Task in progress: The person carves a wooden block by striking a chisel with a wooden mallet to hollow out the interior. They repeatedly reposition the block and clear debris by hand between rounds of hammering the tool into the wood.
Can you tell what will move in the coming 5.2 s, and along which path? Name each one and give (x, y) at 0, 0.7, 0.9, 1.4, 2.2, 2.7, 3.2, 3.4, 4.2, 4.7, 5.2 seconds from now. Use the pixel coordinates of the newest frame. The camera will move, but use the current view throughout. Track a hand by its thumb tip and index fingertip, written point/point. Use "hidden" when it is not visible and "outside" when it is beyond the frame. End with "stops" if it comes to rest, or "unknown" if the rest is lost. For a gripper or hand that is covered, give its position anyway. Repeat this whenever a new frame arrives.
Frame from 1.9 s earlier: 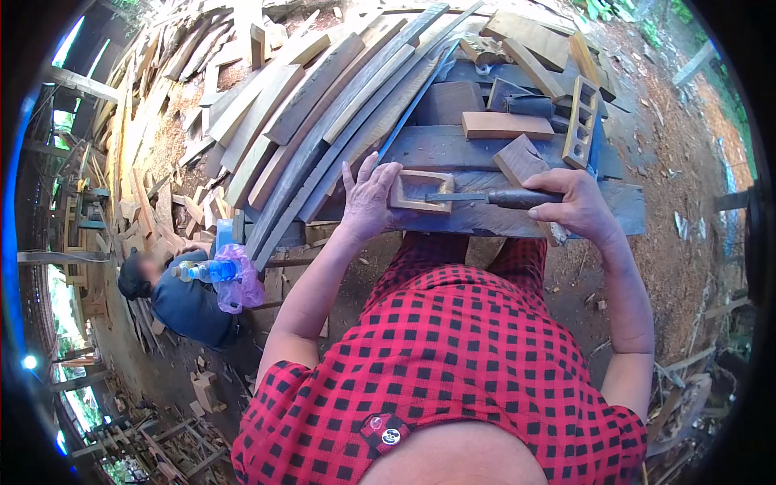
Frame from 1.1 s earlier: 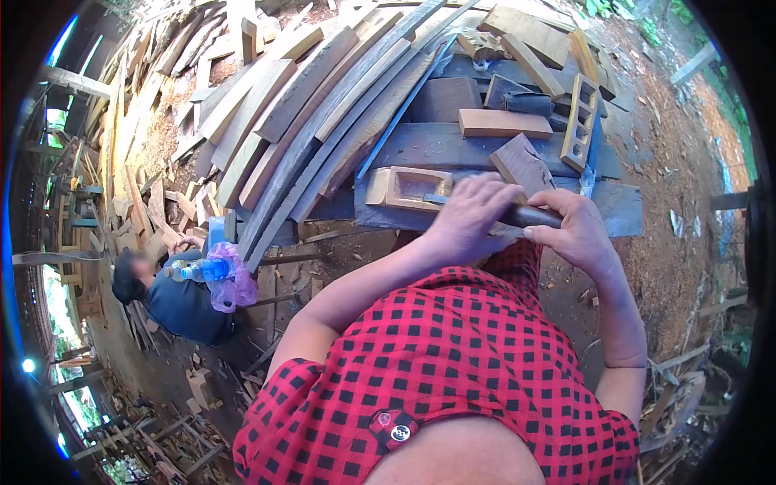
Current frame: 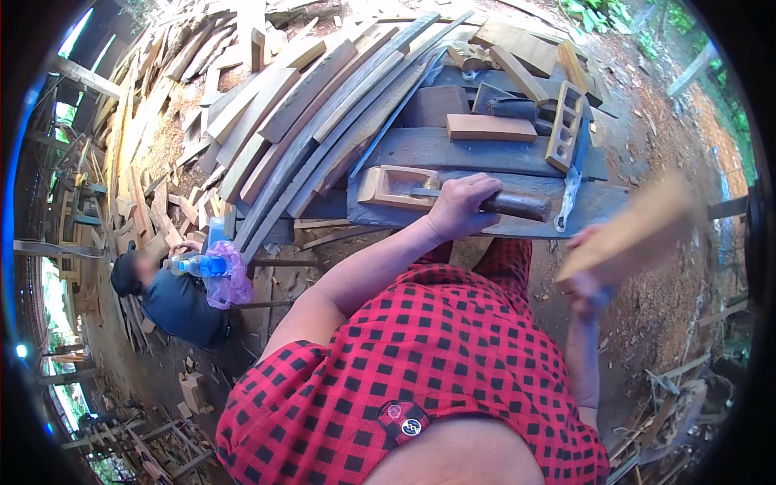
dark-handled chisel: (487, 200) (478, 200) (474, 196) (470, 197) (465, 195) (463, 197) (463, 196) (461, 196) (304, 154) (299, 163) (309, 164)
wooden slab mallet: (628, 236) (652, 266) (541, 226) (550, 221) (533, 224) (566, 218) (623, 236) (526, 225) (564, 230) (429, 107) (194, 130)
left hand: (493, 218)/(497, 191) (485, 216)/(487, 190) (485, 214)/(488, 190) (476, 210)/(479, 185) (472, 210)/(475, 185) (471, 212)/(473, 188) (471, 211)/(472, 189) (469, 209)/(469, 188) (299, 137)/(308, 140) (308, 146)/(301, 150) (315, 147)/(307, 152)
right hand: (573, 274)/(600, 225) (596, 295)/(626, 245) (523, 282)/(557, 234) (534, 280)/(563, 236) (522, 276)/(538, 235) (542, 282)/(567, 236) (584, 281)/(602, 232) (520, 277)/(539, 235) (548, 268)/(564, 238) (447, 176)/(461, 92) (243, 149)/(239, 142)

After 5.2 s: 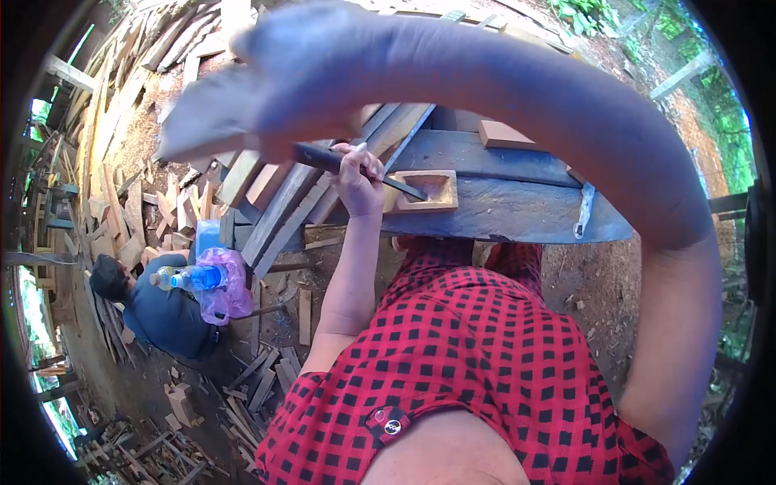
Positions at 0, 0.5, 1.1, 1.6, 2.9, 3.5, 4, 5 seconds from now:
dark-handled chisel: (352, 167) (371, 147) (362, 160) (372, 161) (364, 160) (409, 188) (395, 178) (379, 157)
wooden slab mallet: (224, 115) (377, 65) (527, 106) (324, 100) (437, 41) (286, 99) (325, 120) (423, 96)
left hand: (360, 148)/(350, 153) (386, 127)/(376, 135) (380, 142)/(369, 146) (396, 144)/(391, 149) (385, 145)/(374, 148) (366, 152)/(367, 158) (377, 147)/(372, 152) (392, 133)/(384, 145)
right hand: (324, 151)/(312, 139) (446, 132)/(418, 47) (579, 185)/(570, 90) (404, 139)/(386, 73) (529, 160)/(497, 10) (402, 157)/(360, 65) (399, 162)/(376, 97) (478, 158)/(464, 71)

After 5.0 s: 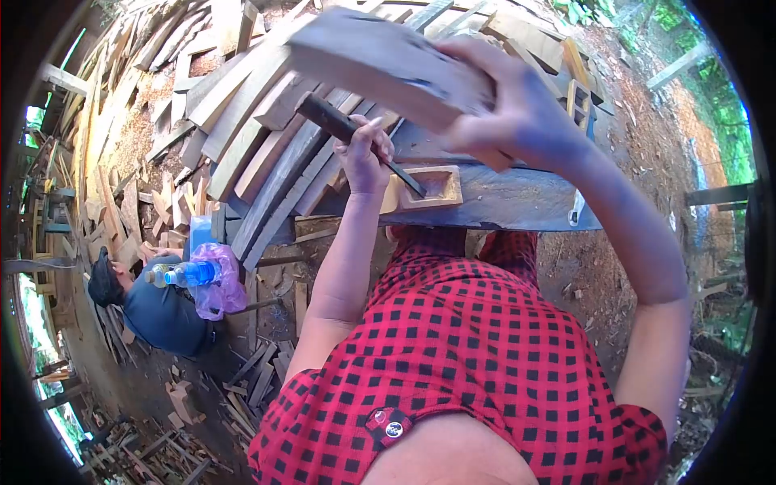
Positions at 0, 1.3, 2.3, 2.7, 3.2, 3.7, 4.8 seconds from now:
dark-handled chisel: (361, 144) (519, 183) (502, 179) (509, 189) (510, 169) (494, 172) (490, 188)
wooden slab mallet: (400, 79) (521, 163) stops
left hand: (374, 120)/(367, 133) (456, 205)/(449, 152) (436, 207)/(414, 162) stops
right hand: (455, 139)/(441, 52) (559, 194)/(563, 178) (548, 180)/(548, 167) (556, 195)/(558, 186) (561, 166)/(560, 152) (539, 166)/(538, 153) (536, 190)/(540, 183)

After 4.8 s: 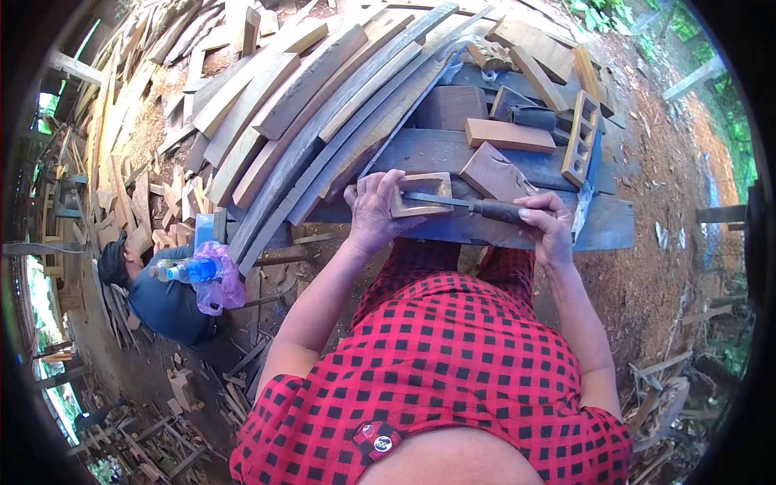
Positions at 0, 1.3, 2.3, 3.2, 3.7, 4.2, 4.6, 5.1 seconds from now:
dark-handled chisel: (478, 207) (523, 206) (526, 205) (520, 203) (513, 196) (512, 194) (508, 210) (512, 219)
wooden slab mallet: (504, 183) (504, 183) (672, 266) (624, 254) (573, 229) (566, 222) (537, 200) (527, 179)
left hand: (421, 221)/(402, 173) (535, 224)/(543, 194) (534, 220)/(542, 196) (529, 218)/(532, 197) (520, 211)/(525, 191) (521, 211)/(522, 191) (513, 224)/(520, 203) (503, 230)/(512, 206)
right hand: (526, 211)/(531, 204) (582, 210)/(579, 173) (624, 286)/(633, 243) (611, 302)/(619, 253) (559, 285)/(574, 246) (562, 275)/(565, 235) (529, 240)/(565, 214) (535, 240)/(538, 205)

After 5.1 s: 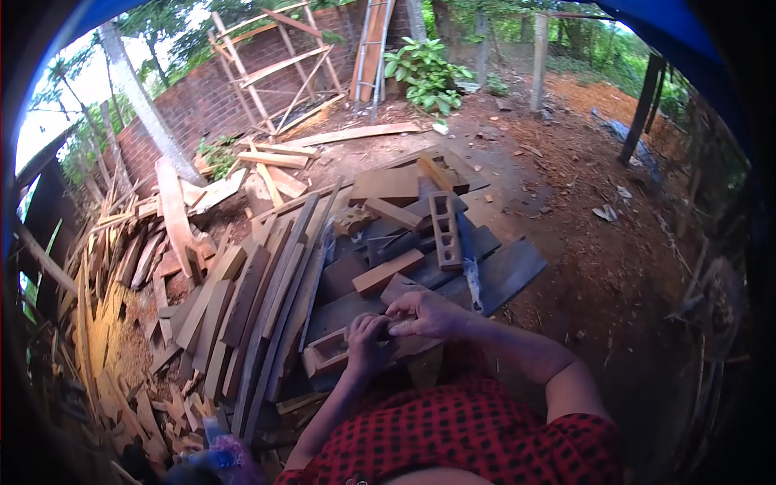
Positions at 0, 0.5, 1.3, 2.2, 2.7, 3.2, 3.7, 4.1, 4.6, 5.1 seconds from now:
dark-handled chisel: (383, 330) (362, 324) (362, 332) (358, 318) (359, 339) (357, 325) (360, 333) (361, 328) (376, 323) (376, 321)
left hand: (392, 339)/(384, 321) (348, 363)/(312, 338) (345, 361)/(311, 340) (347, 361)/(313, 337) (347, 360)/(313, 337) (346, 361)/(314, 338) (346, 362)/(314, 336) (345, 363)/(314, 335) (390, 330)/(376, 312) (390, 327)/(376, 313)
right hand: (393, 333)/(390, 311) (387, 322)/(374, 315) (392, 338)/(370, 320) (385, 310)/(364, 303) (395, 335)/(372, 330) (386, 322)/(368, 310) (385, 334)/(375, 320) (387, 329)/(376, 315) (377, 298)/(375, 290) (427, 330)/(437, 289)

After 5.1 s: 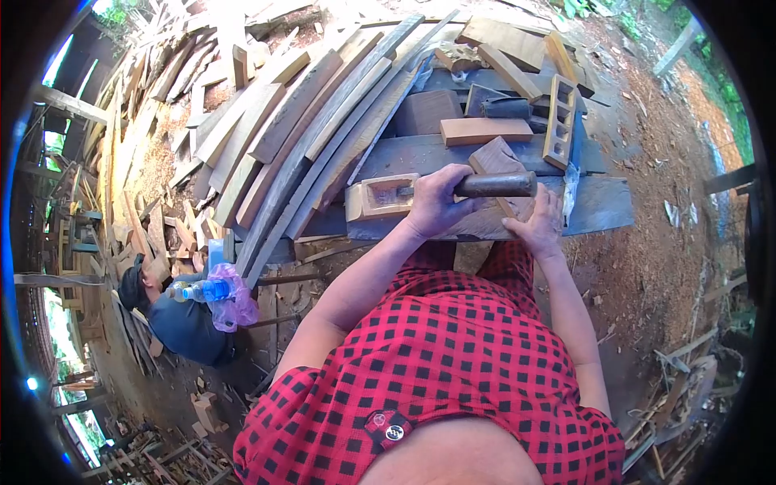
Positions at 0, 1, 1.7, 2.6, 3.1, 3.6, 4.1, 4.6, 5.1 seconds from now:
hollowed wooden block: (383, 196) (383, 196) (383, 196) (379, 196) (380, 196) (386, 206) (382, 209) (368, 223) (338, 282)
dark-handled chisel: (468, 186) (461, 188) (456, 189) (431, 180) (439, 185) (445, 198) (420, 221) (436, 185) (439, 189)
wooden slab mallet: (508, 177) (546, 213) (530, 184) (466, 193) stops
left hand: (482, 201)/(473, 177) (478, 199)/(466, 174) (476, 203)/(464, 178) (385, 216)/(352, 173) (385, 217)/(352, 175) (392, 228)/(361, 191) (389, 228)/(356, 195) (378, 250)/(342, 219) (309, 286)/(341, 278)
right hand: (508, 220)/(539, 181) (545, 248)/(562, 205) (531, 224)/(556, 186) (471, 189)/(460, 160) (477, 199)/(471, 178) (498, 220)/(484, 187) (469, 230)/(452, 212) (508, 217)/(484, 191) (507, 218)/(493, 187)

